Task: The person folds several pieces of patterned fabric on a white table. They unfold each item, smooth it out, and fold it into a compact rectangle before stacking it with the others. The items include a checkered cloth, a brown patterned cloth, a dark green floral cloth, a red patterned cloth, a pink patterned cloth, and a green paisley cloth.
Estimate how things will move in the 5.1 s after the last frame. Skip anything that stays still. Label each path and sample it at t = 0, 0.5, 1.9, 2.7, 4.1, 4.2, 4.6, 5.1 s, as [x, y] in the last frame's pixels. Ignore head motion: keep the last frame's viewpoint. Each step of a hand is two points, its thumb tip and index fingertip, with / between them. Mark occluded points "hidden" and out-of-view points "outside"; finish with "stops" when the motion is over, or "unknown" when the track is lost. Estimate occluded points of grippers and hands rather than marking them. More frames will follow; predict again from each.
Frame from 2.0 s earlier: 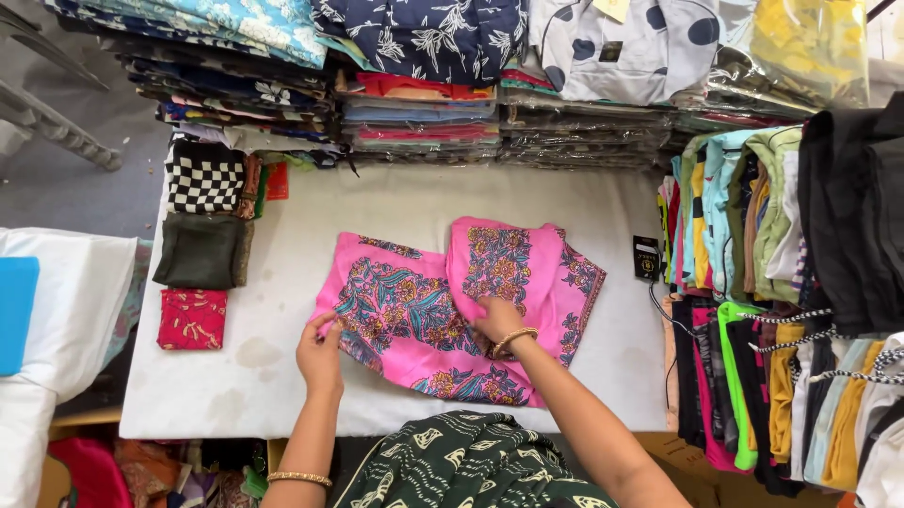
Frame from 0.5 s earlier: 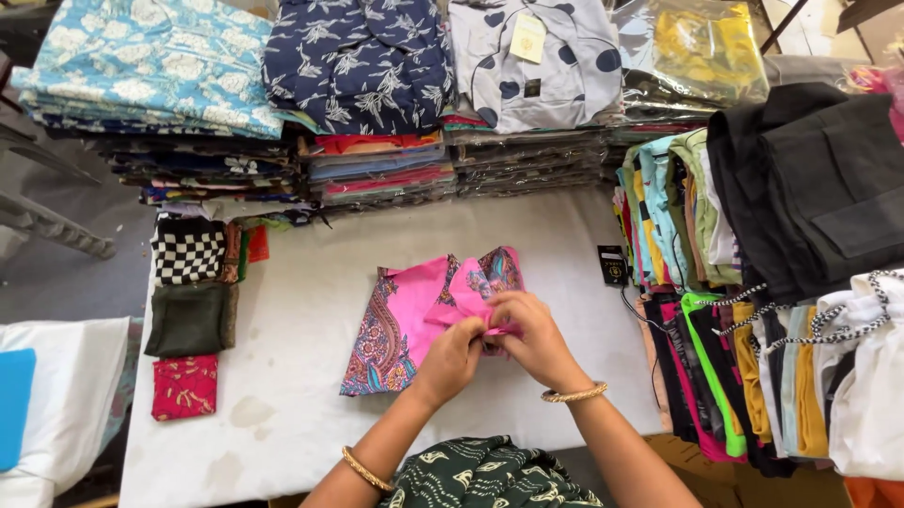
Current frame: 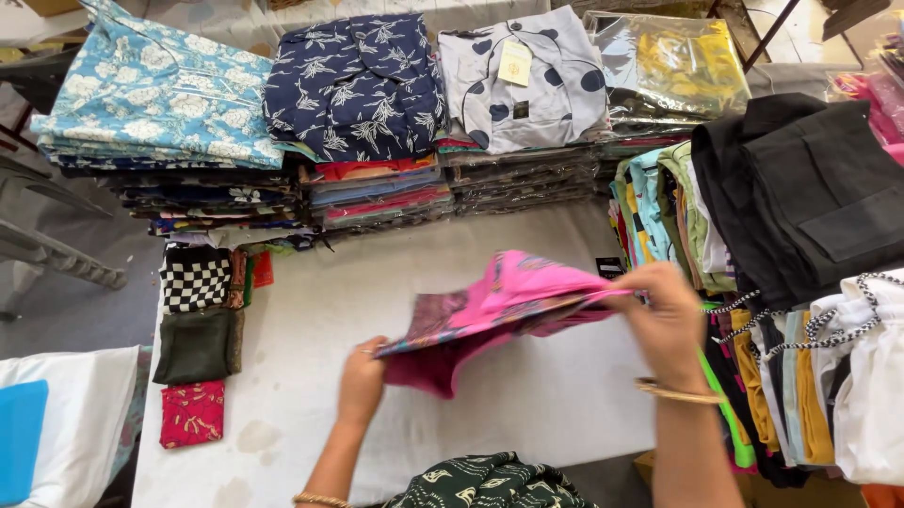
pink patterned cloth: [487, 317] [464, 367] [432, 230] [443, 335] [445, 306] [442, 299] [451, 311] [451, 320]
left hand: [378, 363]/[384, 348] [252, 364]/[253, 375] [260, 283]/[270, 256] [328, 409]/[337, 395] [349, 314]/[339, 314] [340, 301]/[337, 296] [331, 344]/[342, 325] [382, 315]/[375, 302]
right hand: [602, 296]/[614, 289] [705, 295]/[705, 293] [625, 216]/[625, 217] [583, 370]/[580, 365] [542, 283]/[554, 273] [549, 277]/[552, 270] [568, 300]/[565, 293] [544, 295]/[538, 283]

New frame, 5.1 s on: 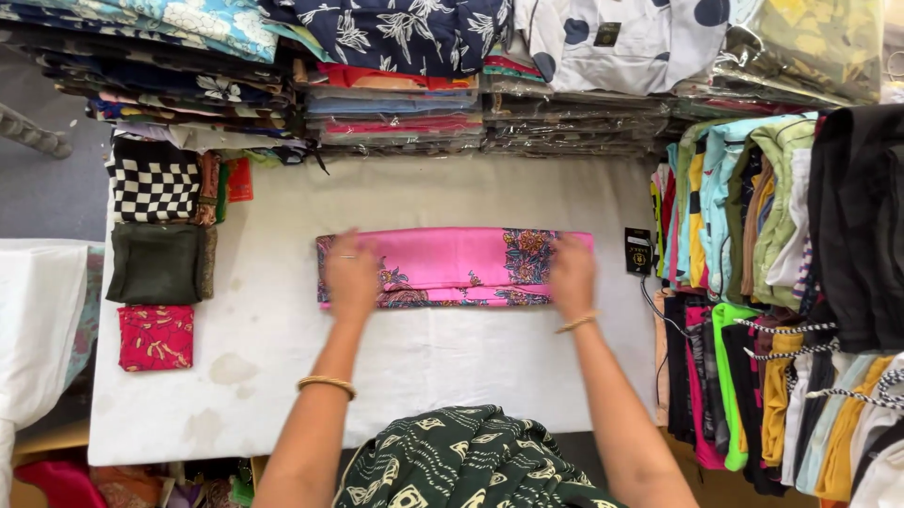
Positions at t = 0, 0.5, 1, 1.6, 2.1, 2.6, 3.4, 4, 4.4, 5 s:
pink patterned cloth: [452, 268] [454, 267] [448, 266] [399, 265] [373, 262] [384, 270] [415, 270] [374, 268] [368, 264] [382, 268]
left hand: [375, 252]/[368, 236] [385, 266]/[370, 233] [343, 272]/[318, 243] [337, 287]/[329, 262] [313, 268]/[301, 241] [371, 276]/[361, 242] [430, 277]/[421, 241] [324, 257]/[352, 248] [372, 276]/[366, 244] [373, 274]/[360, 242]
right hand: [558, 257]/[554, 242] [523, 278]/[541, 248] [568, 272]/[579, 267] [372, 272]/[376, 257] [377, 249]/[376, 240] [421, 265]/[440, 233] [472, 269]/[478, 270] [368, 269]/[374, 258] [388, 260]/[384, 246] [417, 257]/[440, 232]

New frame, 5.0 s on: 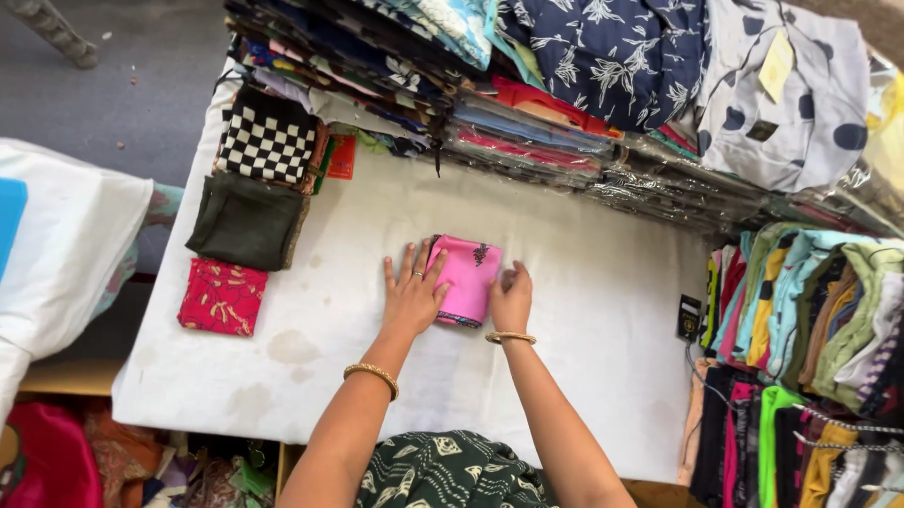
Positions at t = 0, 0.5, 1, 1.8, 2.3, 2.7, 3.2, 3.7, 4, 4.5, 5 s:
pink patterned cloth: [462, 281] [404, 279] [264, 268] [262, 218] [252, 224] stops
green paisley cloth: [240, 485] [240, 485] [240, 485] [240, 485] [240, 485] [240, 485] [240, 485] [223, 477] [83, 493] [572, 281] [570, 278]
brown patterned cloth: hidden hidden hidden hidden hidden hidden hidden hidden outside [459, 295] [427, 263]
left hand: [448, 284]/[442, 250] [411, 287]/[419, 275] [250, 272]/[260, 254] [248, 227]/[250, 218] [293, 204]/[240, 175] [319, 215]/[272, 182] [74, 407]/[19, 429] [233, 450]/[223, 453] [161, 388]/[171, 381] [440, 297]/[432, 279] [337, 310]/[342, 297]
right hand: [489, 277]/[515, 257] [406, 309]/[409, 289] [443, 373]/[446, 318] [440, 387]/[445, 324] [439, 384]/[444, 323] [439, 387]/[444, 325] [440, 387]/[449, 326] [441, 386]/[449, 325] [437, 385]/[441, 323] [605, 323]/[604, 313] [595, 318]/[628, 316]

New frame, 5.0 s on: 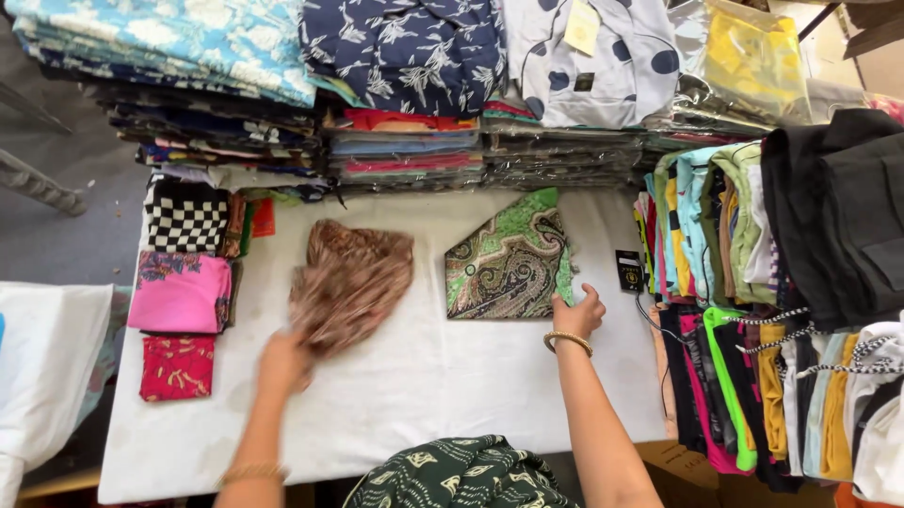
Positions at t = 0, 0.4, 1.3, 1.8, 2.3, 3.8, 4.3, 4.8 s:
green paisley cloth: [511, 264] [512, 255] [455, 314] [435, 286] [440, 284] [401, 277] [412, 275] [413, 275]
brown patterned cloth: [350, 282] [139, 490] outside stops
left hand: [304, 351]/[307, 339] [175, 466]/[168, 441] [416, 257]/[422, 242] [463, 349]/[447, 323] [401, 267]/[406, 264] [449, 291]/[441, 260] [454, 290]/[443, 256] [491, 315]/[461, 259]
right hand: [556, 297]/[587, 286] [551, 272]/[555, 267] [505, 305]/[497, 276] [497, 318]/[507, 322] [482, 320]/[505, 304] [471, 356]/[462, 343] [513, 287]/[514, 287] [487, 298]/[485, 298]

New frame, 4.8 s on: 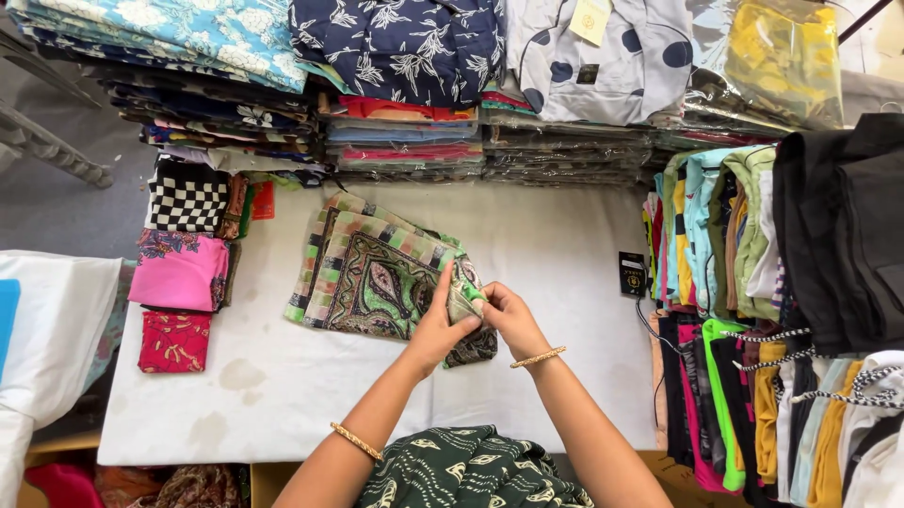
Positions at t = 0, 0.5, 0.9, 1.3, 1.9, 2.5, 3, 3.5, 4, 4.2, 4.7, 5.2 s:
green paisley cloth: [393, 278] [448, 284] [453, 196] [458, 254] [453, 276] [462, 275] [471, 274] [464, 271] [471, 269] stops
left hand: [476, 320]/[450, 261] [230, 251]/[233, 230] [239, 180]/[231, 151] [308, 308]/[311, 288] [393, 337]/[402, 306] [409, 340]/[420, 308] [459, 324]/[456, 319] [420, 347]/[405, 320] [404, 305]/[403, 299] [407, 307]/[406, 299] [445, 339]/[454, 325] [458, 339]/[458, 312]
right hand: [478, 302]/[477, 301] [716, 257]/[707, 272] [751, 218]/[751, 215] [661, 328]/[654, 330] [423, 344]/[423, 329] [473, 305]/[466, 298] [473, 319]/[472, 315] [533, 314]/[532, 314] [539, 307]/[536, 305] [536, 303]/[533, 298] [471, 329]/[470, 319] [475, 342]/[464, 332]

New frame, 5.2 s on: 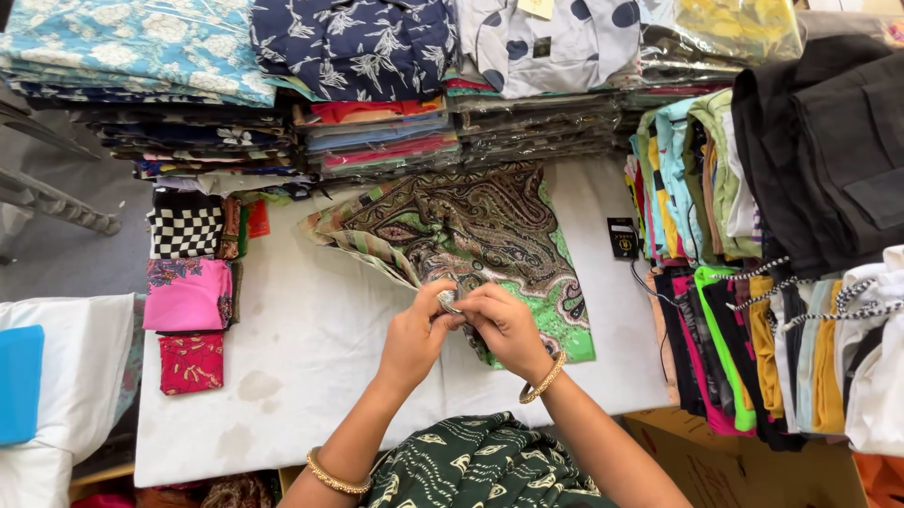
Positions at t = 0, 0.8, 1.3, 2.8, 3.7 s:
green paisley cloth: [459, 247] [439, 247] [431, 287] [453, 334] [442, 307]
left hand: [454, 314]/[450, 287] [282, 271]/[271, 270] [185, 250]/[183, 254] [291, 364]/[295, 369] [447, 340]/[442, 306]
right hand: [472, 314]/[459, 306] [593, 317]/[590, 301] [665, 243]/[654, 239] [640, 352]/[631, 351] [476, 323]/[481, 292]

